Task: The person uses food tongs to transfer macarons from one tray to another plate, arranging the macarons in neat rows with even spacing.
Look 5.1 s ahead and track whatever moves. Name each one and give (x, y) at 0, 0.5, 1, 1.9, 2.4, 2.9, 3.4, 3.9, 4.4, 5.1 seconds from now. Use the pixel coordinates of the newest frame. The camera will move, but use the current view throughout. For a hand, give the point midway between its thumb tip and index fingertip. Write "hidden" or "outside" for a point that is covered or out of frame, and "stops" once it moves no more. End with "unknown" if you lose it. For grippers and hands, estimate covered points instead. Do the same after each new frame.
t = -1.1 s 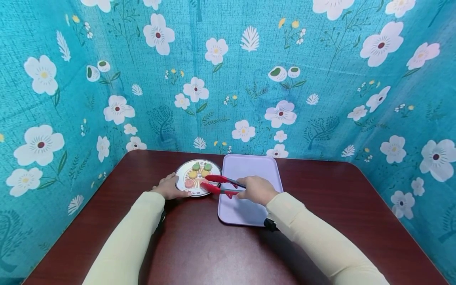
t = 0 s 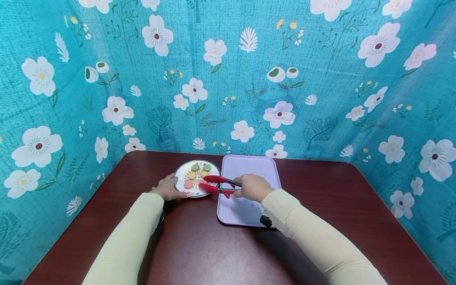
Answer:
red-tipped metal food tongs: (224, 185) (224, 185) (223, 185) (228, 185) (235, 185) (242, 183) (250, 181) (259, 179) (267, 178) (278, 179)
right hand: (237, 191) (237, 192) (237, 192) (242, 192) (249, 192) (257, 191) (265, 189) (274, 189) (282, 187) (292, 189)

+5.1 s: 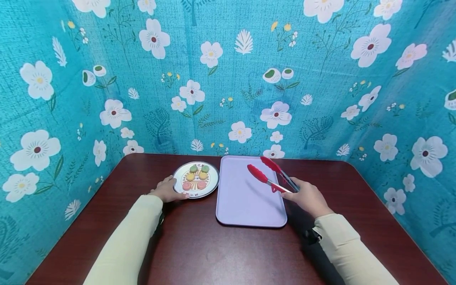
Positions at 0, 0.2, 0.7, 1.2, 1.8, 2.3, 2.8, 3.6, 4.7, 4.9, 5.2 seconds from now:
red-tipped metal food tongs: (276, 178) (278, 178) (285, 179) (291, 179) (296, 180) (302, 181) (307, 180) (313, 179) (315, 181) stops
right hand: (289, 188) (291, 188) (298, 189) (304, 190) (310, 193) (314, 193) (318, 193) (322, 193) stops

